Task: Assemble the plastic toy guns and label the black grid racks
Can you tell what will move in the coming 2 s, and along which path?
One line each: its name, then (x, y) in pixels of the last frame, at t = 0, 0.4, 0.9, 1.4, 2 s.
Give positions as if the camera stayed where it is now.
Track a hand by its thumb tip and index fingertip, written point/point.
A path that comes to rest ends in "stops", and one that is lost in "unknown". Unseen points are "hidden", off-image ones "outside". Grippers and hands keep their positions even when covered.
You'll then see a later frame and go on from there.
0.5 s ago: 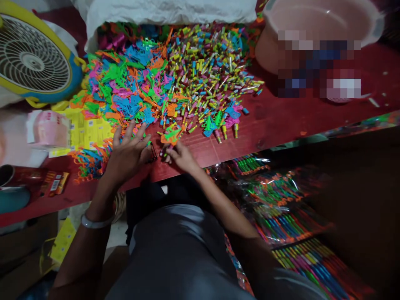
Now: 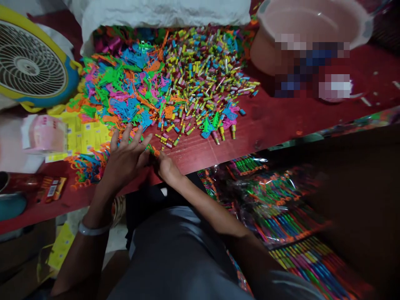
left hand: (147, 152)/(154, 138) (148, 153)/(154, 141) (146, 152)/(149, 134) (146, 153)/(152, 134) (152, 154)/(153, 150)

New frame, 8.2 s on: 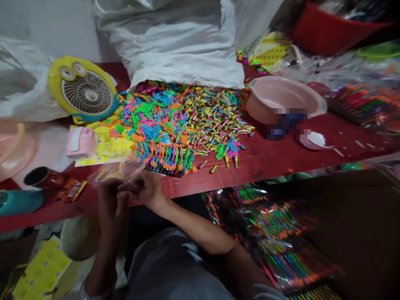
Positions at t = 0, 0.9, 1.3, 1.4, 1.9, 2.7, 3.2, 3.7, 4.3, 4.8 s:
black grid rack filled with toy guns: (164, 158) (164, 158) (164, 158) (164, 158) (166, 172) (176, 194) (182, 200) (188, 206) (194, 202) (192, 200)
clear plastic bag: (116, 173) (115, 187) (64, 115) (106, 143) (146, 137) (148, 141) (160, 150) (173, 161) (177, 159) (176, 158)
left hand: (127, 185)/(121, 184) (85, 185)/(84, 196) unknown
right hand: (122, 186)/(128, 190) (134, 176)/(128, 169) (111, 115)/(110, 116) (133, 133)/(134, 135) (165, 148)/(161, 149) (166, 161)/(162, 161) unknown

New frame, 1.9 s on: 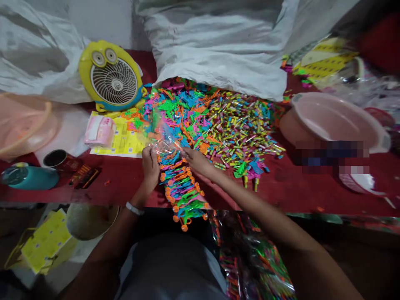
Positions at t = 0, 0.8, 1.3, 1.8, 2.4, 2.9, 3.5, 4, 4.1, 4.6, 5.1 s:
black grid rack filled with toy guns: (181, 185) (185, 207) (191, 216) (198, 226) (211, 232) (208, 227) (207, 223) (209, 221) (209, 221) (210, 225) (228, 234)
clear plastic bag: (164, 138) (164, 142) (175, 154) (187, 168) (194, 171) (193, 169) (193, 168) (200, 171) (203, 173) (210, 212) (227, 222)
right hand: (181, 153)/(176, 153) (178, 166)/(175, 165) unknown

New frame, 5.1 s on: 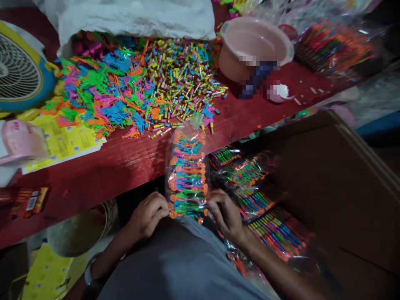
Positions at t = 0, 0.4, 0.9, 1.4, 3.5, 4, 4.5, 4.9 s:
black grid rack filled with toy guns: (188, 178) (201, 154) (257, 172) (308, 219) hidden hidden hidden hidden
clear plastic bag: (188, 169) (204, 145) (262, 161) (313, 215) hidden hidden hidden hidden
left hand: (168, 208)/(165, 216) (184, 127)/(175, 136) (247, 110)/(246, 127) (376, 194)/(383, 212) (206, 164)/(211, 164) (229, 282)/(262, 280) unknown
right hand: (212, 204)/(207, 204) (245, 123)/(244, 133) (306, 122)/(301, 130) (290, 172)/(295, 157) unknown

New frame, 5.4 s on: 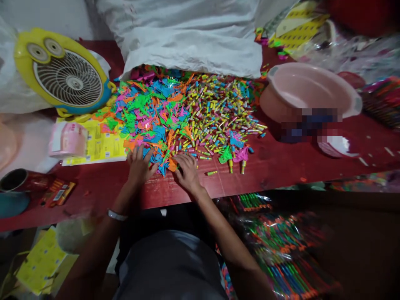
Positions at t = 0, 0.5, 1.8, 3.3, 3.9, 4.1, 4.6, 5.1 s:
orange toy gun: (173, 164) (174, 162) (179, 167) (169, 176) (165, 181) (166, 181) (166, 182) (169, 184)
left hand: (156, 163)/(152, 152) (166, 169)/(165, 160) (175, 170)/(173, 176) (174, 178)/(175, 175) (171, 176)/(171, 177) (173, 177)/(172, 176) (164, 171)/(168, 174) (174, 178)/(173, 179)
right hand: (174, 168)/(171, 158) (190, 157)/(189, 151) (185, 161)/(189, 164) (178, 179)/(175, 174) (175, 186)/(173, 182) (180, 180)/(179, 178) (175, 192)/(172, 192) (179, 180)/(177, 178)

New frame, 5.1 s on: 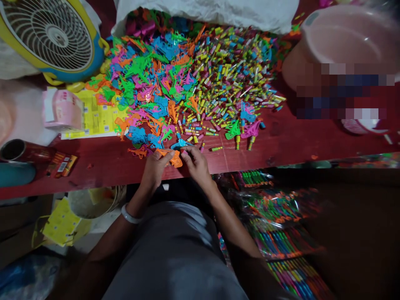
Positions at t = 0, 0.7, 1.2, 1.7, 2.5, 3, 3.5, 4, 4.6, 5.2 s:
orange toy gun: (171, 157) (170, 159) (180, 163) (239, 122) stops
blue and green toy gun: (181, 144) (181, 144) (181, 144) (171, 145) (155, 158) (157, 162) (165, 167) (221, 126) stops
pink and green toy gun: hidden hidden hidden hidden (166, 134) (166, 134) (166, 134) (167, 134) (170, 146) (164, 157)
small yellow and pink barrel tube: hidden hidden hidden hidden (178, 154) (173, 154) (178, 167) hidden hidden hidden
small pink barrel tube: hidden hidden hidden hidden hidden hidden hidden hidden (185, 142) (178, 149)
left hand: (176, 151)/(176, 153) (177, 153)/(176, 155) (181, 153)/(179, 154) (174, 147)/(173, 146) (165, 151)/(164, 148) (167, 155)/(166, 160) (178, 160)/(171, 165) (167, 139)/(164, 136) (174, 150)/(169, 147) (173, 150)/(170, 154)
right hand: (182, 153)/(180, 152) (181, 155)/(178, 156) (193, 160)/(189, 159) unknown

